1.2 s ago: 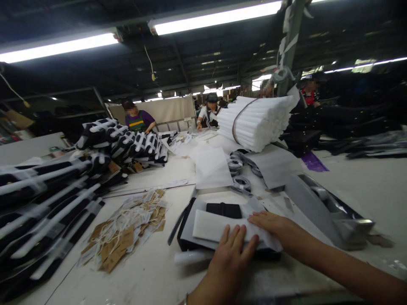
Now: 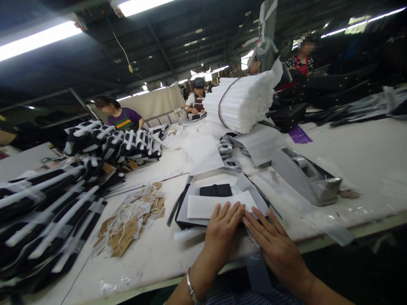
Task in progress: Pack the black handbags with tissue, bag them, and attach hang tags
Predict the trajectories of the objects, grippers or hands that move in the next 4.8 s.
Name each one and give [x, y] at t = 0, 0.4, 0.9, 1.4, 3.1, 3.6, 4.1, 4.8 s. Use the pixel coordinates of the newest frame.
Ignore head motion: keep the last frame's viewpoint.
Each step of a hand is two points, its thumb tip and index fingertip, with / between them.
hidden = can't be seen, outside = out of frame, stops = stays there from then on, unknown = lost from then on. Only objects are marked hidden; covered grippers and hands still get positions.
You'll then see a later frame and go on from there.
translucent white wrapping strip: [253, 250] [253, 245] [256, 254] [257, 262] hidden hidden hidden [249, 209]
left hand: [232, 222]/[244, 207] [233, 221]/[245, 208] [245, 225]/[246, 207] [238, 218]/[246, 209] unknown
right hand: [258, 235]/[242, 222] [257, 220]/[248, 212] [253, 213]/[248, 210] [272, 262]/[250, 255] unknown

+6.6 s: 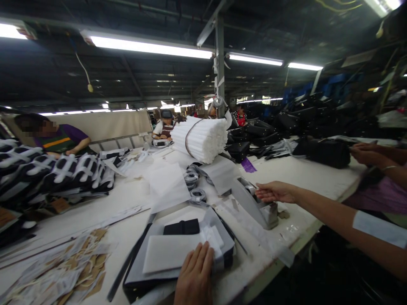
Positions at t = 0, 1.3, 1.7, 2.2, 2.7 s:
piece of clear tape: [256, 190] [257, 232] [209, 235] stops
left hand: [199, 269]/[212, 249] [202, 269]/[213, 250] [209, 265]/[213, 250] [209, 264]/[213, 251] [208, 261]/[213, 251]
right hand: [253, 185]/[257, 192] [261, 231]/[259, 232] [210, 237]/[216, 232] [208, 236]/[207, 234] [207, 237]/[205, 222]

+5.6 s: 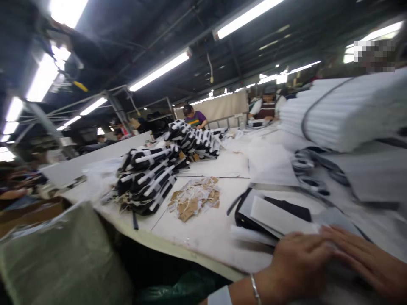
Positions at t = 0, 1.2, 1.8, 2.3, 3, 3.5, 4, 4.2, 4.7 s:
black handbag with white foam padding: [289, 220] [300, 227] [289, 217] [282, 207] [278, 201] [277, 201] [279, 198] [282, 199] [326, 224]
translucent white wrapping strip: hidden [342, 243] [337, 221] [316, 195] [307, 187] [304, 185] [305, 181] [310, 184] [381, 230]
translucent white wrapping strip: hidden hidden hidden hidden hidden hidden [298, 261] [290, 275] [287, 276]

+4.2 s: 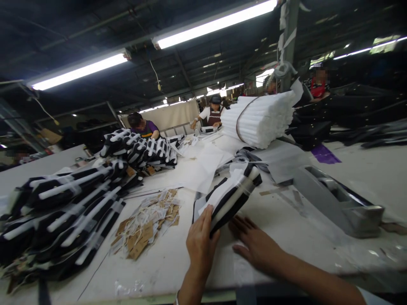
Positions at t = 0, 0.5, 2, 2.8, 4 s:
black handbag with white foam padding: [228, 198] [256, 212] [259, 228] stops
translucent white wrapping strip: [244, 180] [282, 206] hidden [287, 225] [287, 225]
translucent white wrapping strip: [243, 267] [238, 275] [218, 194] [240, 252] [239, 230]
left hand: [210, 228]/[211, 207] [233, 241]/[240, 227] [245, 253]/[253, 244] [243, 259]/[246, 248] [235, 259]/[242, 244]
right hand: [232, 242]/[225, 221] [260, 278]/[244, 273] [217, 200]/[215, 202] [249, 251]/[229, 250] [229, 210]/[231, 215]

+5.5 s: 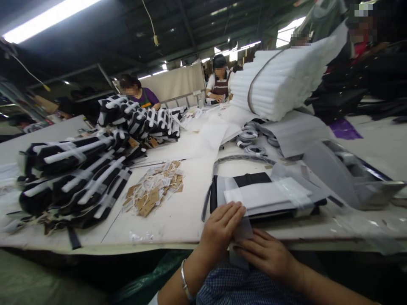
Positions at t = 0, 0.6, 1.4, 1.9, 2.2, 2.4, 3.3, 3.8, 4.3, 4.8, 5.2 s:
translucent white wrapping strip: [240, 230] [247, 255] [244, 248] [243, 250] [248, 267] [250, 269] [238, 205] [236, 200] stops
piece of clear tape: hidden hidden hidden hidden hidden hidden hidden hidden hidden [365, 160] outside
left hand: [235, 222]/[246, 209] [234, 218]/[243, 207] [237, 229]/[241, 208] [233, 220]/[242, 212] [234, 220]/[242, 213] [234, 222]/[242, 214] [234, 224]/[237, 208] stops
right hand: [248, 252]/[235, 249] [264, 283]/[251, 279] [244, 213]/[242, 214] [257, 250]/[239, 247] [252, 257]/[240, 252] [254, 260]/[240, 255] [233, 196]/[236, 197] [242, 184]/[241, 182] unknown

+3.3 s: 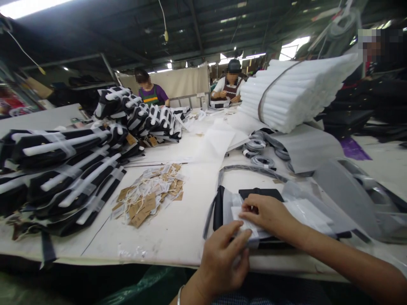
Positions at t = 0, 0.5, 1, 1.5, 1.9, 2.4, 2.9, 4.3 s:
translucent white wrapping strip: [248, 225] [247, 219] [244, 219] [245, 217] [245, 216] [245, 218] [244, 220] [240, 221]
piece of clear tape: hidden hidden hidden [391, 188] outside outside [323, 249] [238, 210]
left hand: [244, 249]/[250, 232] [245, 243]/[251, 228] [243, 242]/[251, 228] [244, 241]/[250, 229] [244, 240]/[251, 229] [245, 243]/[252, 229] stops
right hand: [241, 213]/[245, 215] [252, 201]/[251, 198] unknown

